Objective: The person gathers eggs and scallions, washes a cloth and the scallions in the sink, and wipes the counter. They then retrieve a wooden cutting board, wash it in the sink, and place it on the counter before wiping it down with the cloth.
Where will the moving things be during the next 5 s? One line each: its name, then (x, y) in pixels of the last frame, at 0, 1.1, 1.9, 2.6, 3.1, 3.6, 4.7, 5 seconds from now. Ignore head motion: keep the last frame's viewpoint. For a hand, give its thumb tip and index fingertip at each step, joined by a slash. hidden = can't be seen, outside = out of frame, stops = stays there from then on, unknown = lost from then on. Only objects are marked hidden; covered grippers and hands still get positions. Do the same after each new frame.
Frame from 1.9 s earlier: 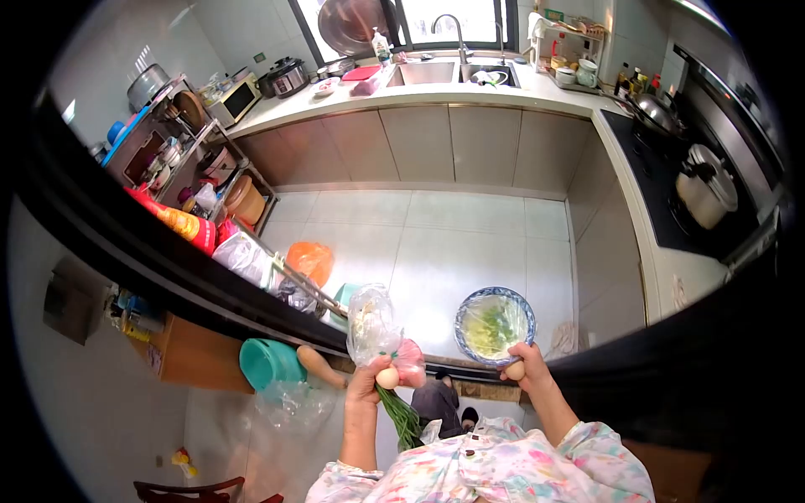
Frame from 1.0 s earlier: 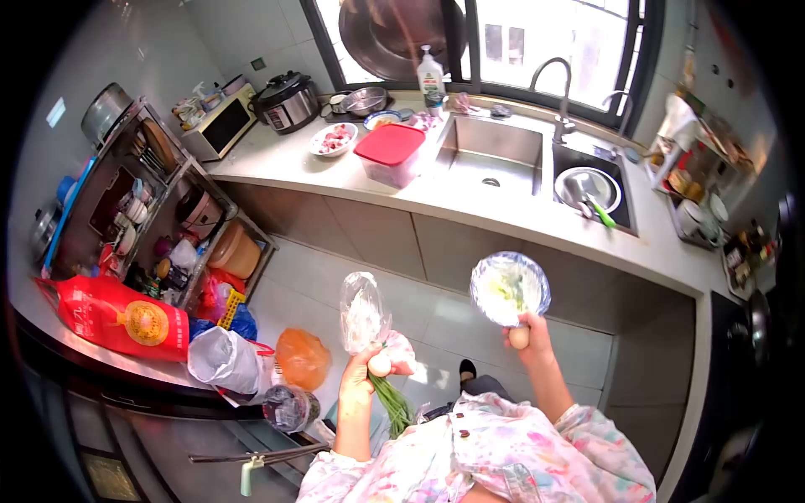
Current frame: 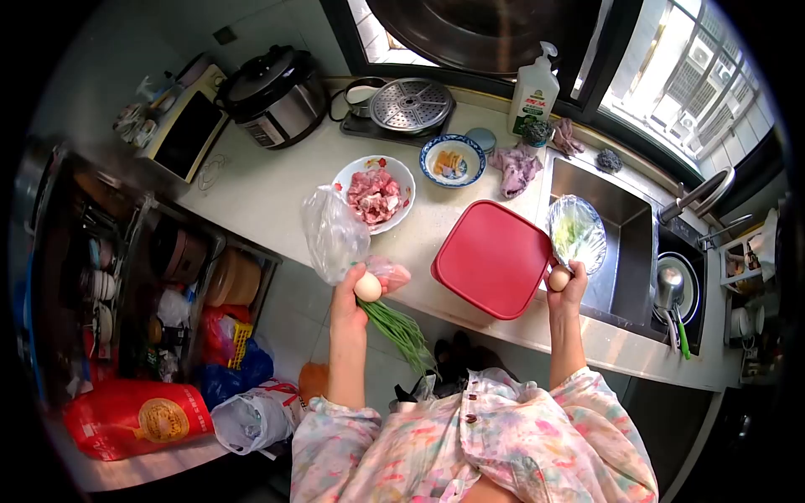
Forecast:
blue-rimmed bowl of greens in plastic wrap: (576, 234) (439, 207) (479, 222) (488, 222) stops
pale egg: (367, 287) (289, 208) (278, 180) (416, 233) (393, 226) (352, 217) (569, 350) (644, 395)
brown egg: (558, 279) (405, 248) (472, 268) hidden hidden hidden (582, 370) hidden
bunch of scallions: (385, 317) (289, 228) (286, 210) (402, 253) (382, 253) (340, 239) (575, 323) (655, 372)
clear plastic bag of meat with green tie: (351, 249) (285, 171) (299, 135) (436, 193) (409, 188) (379, 186) (385, 190) (385, 190)
plastic container with red lid: (493, 258) (353, 234) (287, 205) stops
left hand: (359, 265)/(366, 262) (287, 186)/(293, 190) (271, 147)/(300, 150) (433, 212)/(433, 206) (402, 203)/(396, 195) (358, 197)/(358, 193) (589, 327)/(585, 326) (663, 378)/(655, 380)
right hand: (570, 260)/(563, 249) (417, 231)/(431, 223) (482, 244)/(486, 237) (475, 272)/(482, 260) (429, 245)/(435, 232) (420, 246)/(425, 221) (585, 363)/(586, 344) (645, 405)/(661, 394)

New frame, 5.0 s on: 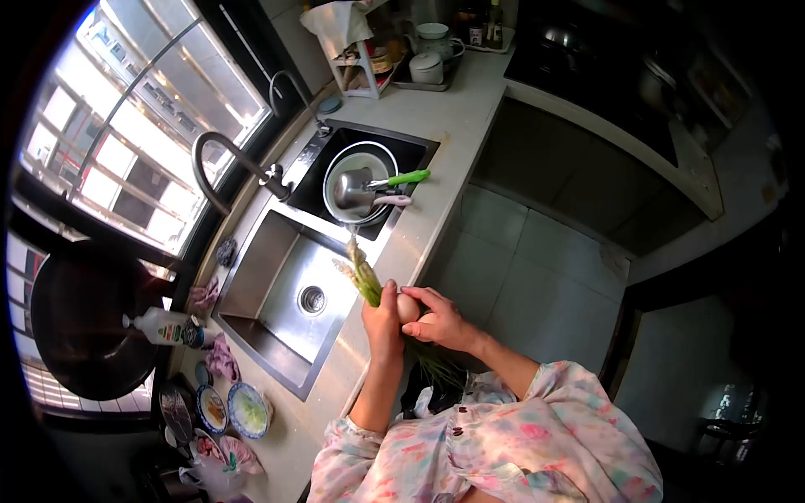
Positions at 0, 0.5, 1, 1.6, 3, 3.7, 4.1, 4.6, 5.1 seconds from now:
pale egg: (405, 308) (463, 143) (453, 81) (441, 63) (429, 78) stops
bunch of scallions: (375, 297) (441, 144) (448, 89) (439, 77) (360, 217) (319, 429) (290, 454) (281, 439) (305, 382)
purple dishcloth: (204, 296) (204, 296) (204, 296) (204, 296) (204, 296) (204, 296) (203, 304) (303, 389) (365, 255)
left hand: (387, 281)/(391, 288) (448, 133)/(452, 138) (442, 75)/(443, 79) (418, 70)/(421, 71) (353, 200)/(357, 205) (314, 414)/(318, 417) (286, 441)/(289, 444) (277, 427)/(280, 429) (307, 368)/(308, 373)
right hand: (407, 320)/(405, 285) (464, 155)/(459, 135) (457, 87)/(450, 78) (446, 65)/(440, 61) (385, 165)/(378, 164) (234, 313)/(233, 311) (205, 305)/(204, 297) (320, 402)/(304, 404) (380, 253)/(366, 249)

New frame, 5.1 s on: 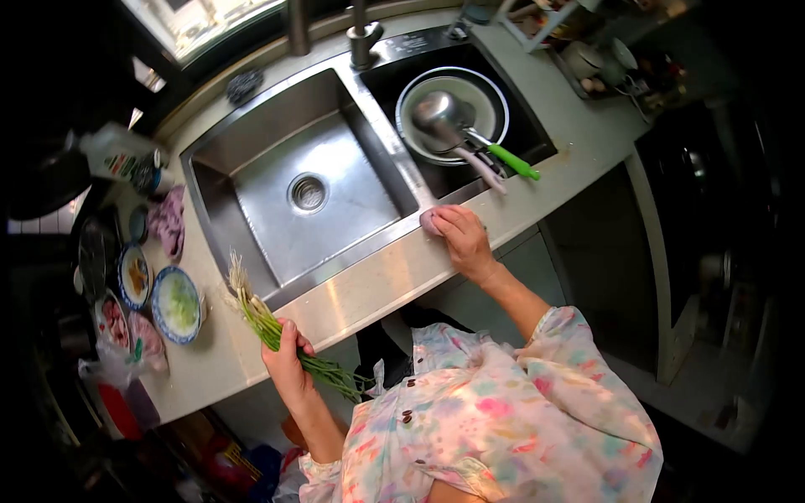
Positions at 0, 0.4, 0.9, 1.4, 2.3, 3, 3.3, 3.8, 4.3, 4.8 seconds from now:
bunch of scallions: (277, 337) (417, 259) (546, 162) (510, 160) (493, 151) (494, 149) (497, 161) (419, 173) (254, 248) (303, 208)
purple dishcloth: (433, 221) (566, 169) (567, 123) (523, 158) hidden hidden (509, 156) (440, 139) (350, 195) (350, 195)
steel ladle with green handle: (448, 122) (448, 122) (448, 122) (443, 104) (427, 105) stops
left hand: (286, 321)/(284, 324) (425, 255)/(415, 254) (544, 178)/(534, 172) (509, 170)/(500, 174) (479, 141)/(476, 148) (482, 143)/(474, 149) (480, 155)/(475, 158) (415, 174)/(409, 176) (272, 243)/(268, 252) (288, 198)/(305, 189)
right hand: (449, 230)/(439, 215) (560, 182)/(567, 172) (556, 138)/(559, 125) (533, 180)/(523, 170) (496, 166)/(487, 167) (497, 168)/(491, 171) (516, 155)/(515, 158) (440, 130)/(421, 125) (356, 164)/(348, 150) (367, 20)/(372, 23)

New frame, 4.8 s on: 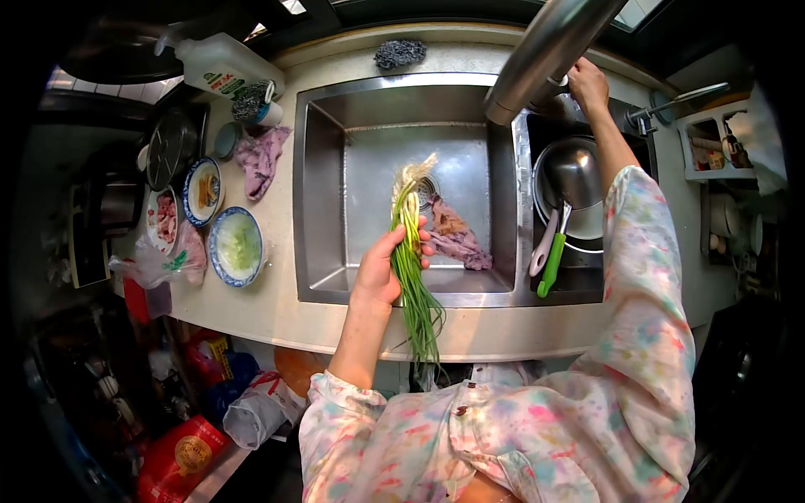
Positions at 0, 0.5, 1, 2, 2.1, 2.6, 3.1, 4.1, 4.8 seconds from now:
bunch of scallions: (410, 258) (433, 229) (389, 206) (456, 206) (426, 193) (364, 221) stops
purple dishcloth: (458, 238) (446, 237) (436, 237) (463, 244) (446, 228) (436, 216) (452, 225) (452, 215) (462, 223)
left hand: (398, 225)/(419, 220) (436, 198)/(435, 181) (402, 207)/(391, 199) (457, 202)/(444, 198) (436, 197)/(423, 191) (424, 200)/(424, 201) (437, 194)/(436, 204) (474, 229)/(461, 224) (479, 238)/(473, 230)
right hand: (564, 60)/(566, 63) (440, 188)/(429, 179) (438, 226)/(443, 224) (453, 190)/(446, 199) (447, 191)/(443, 201) (441, 211)/(439, 201) (459, 198)/(457, 212) (438, 188)/(439, 198) (443, 192)/(430, 188)

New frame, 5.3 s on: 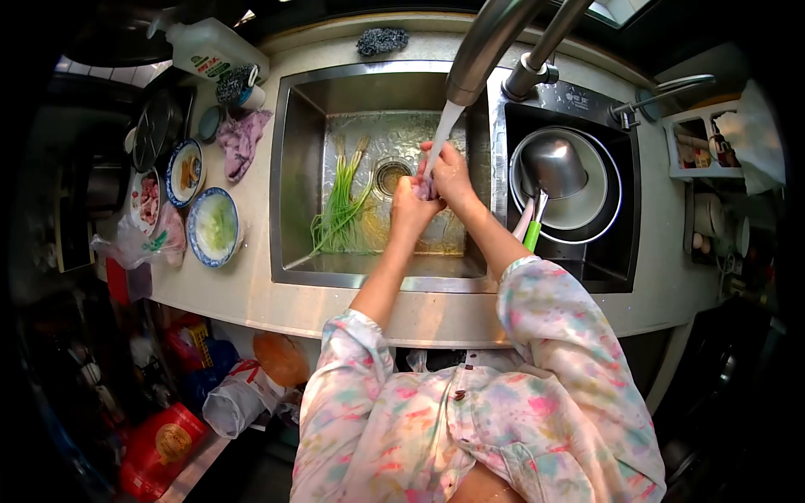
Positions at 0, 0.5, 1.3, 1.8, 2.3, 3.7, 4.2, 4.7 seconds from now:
purple dishcloth: (426, 189) (429, 176) (435, 217) (419, 238) (432, 204) (429, 185) (430, 184) (437, 205)
left hand: (436, 195)/(419, 184) (418, 183)/(415, 161) (429, 186)/(439, 182) (437, 221)/(439, 209) (444, 216)/(442, 203) (406, 173)/(408, 167) (408, 173)/(415, 175) (424, 181)/(429, 178)
right hand: (429, 159)/(424, 156) (444, 181)/(441, 183) (441, 174)/(437, 165) (411, 190)/(415, 173) (430, 169)/(422, 151) (453, 179)/(453, 177) (431, 199)/(430, 183) (439, 175)/(432, 166)

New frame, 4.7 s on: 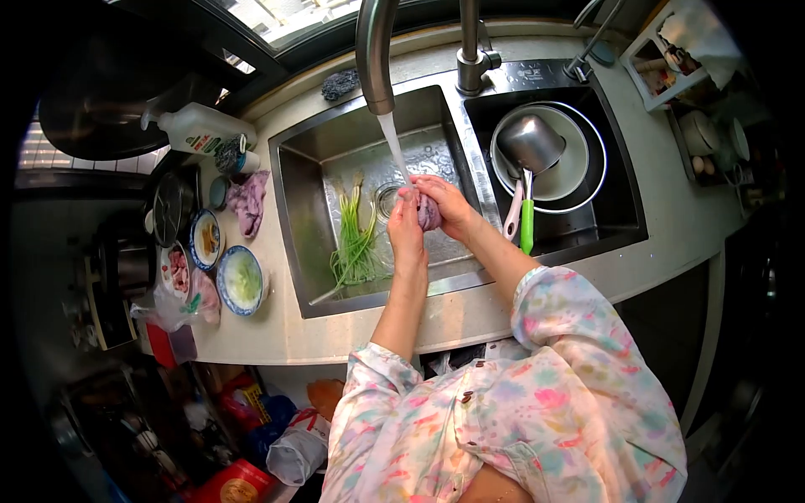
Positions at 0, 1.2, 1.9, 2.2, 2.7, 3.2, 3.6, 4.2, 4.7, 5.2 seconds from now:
purple dishcloth: (426, 211) (412, 195) (440, 213) (442, 204) (482, 181) (461, 251) (391, 318) (397, 348) (663, 223) hidden
left hand: (408, 193)/(413, 190) (421, 199)/(399, 183) (456, 214)/(438, 208) (464, 207)/(443, 189) (483, 186)/(477, 163) (420, 232)/(429, 228) (343, 299)/(358, 283) (307, 314)/(320, 310) (594, 122)/(602, 124) unknown
right hand: (419, 184)/(412, 178) (395, 175)/(394, 175) (430, 174)/(432, 194) (430, 177)/(430, 186) (482, 171)/(482, 163) (502, 248)/(500, 237) (432, 328)/(431, 314) (456, 335)/(469, 323) (695, 198)/(707, 198) unknown

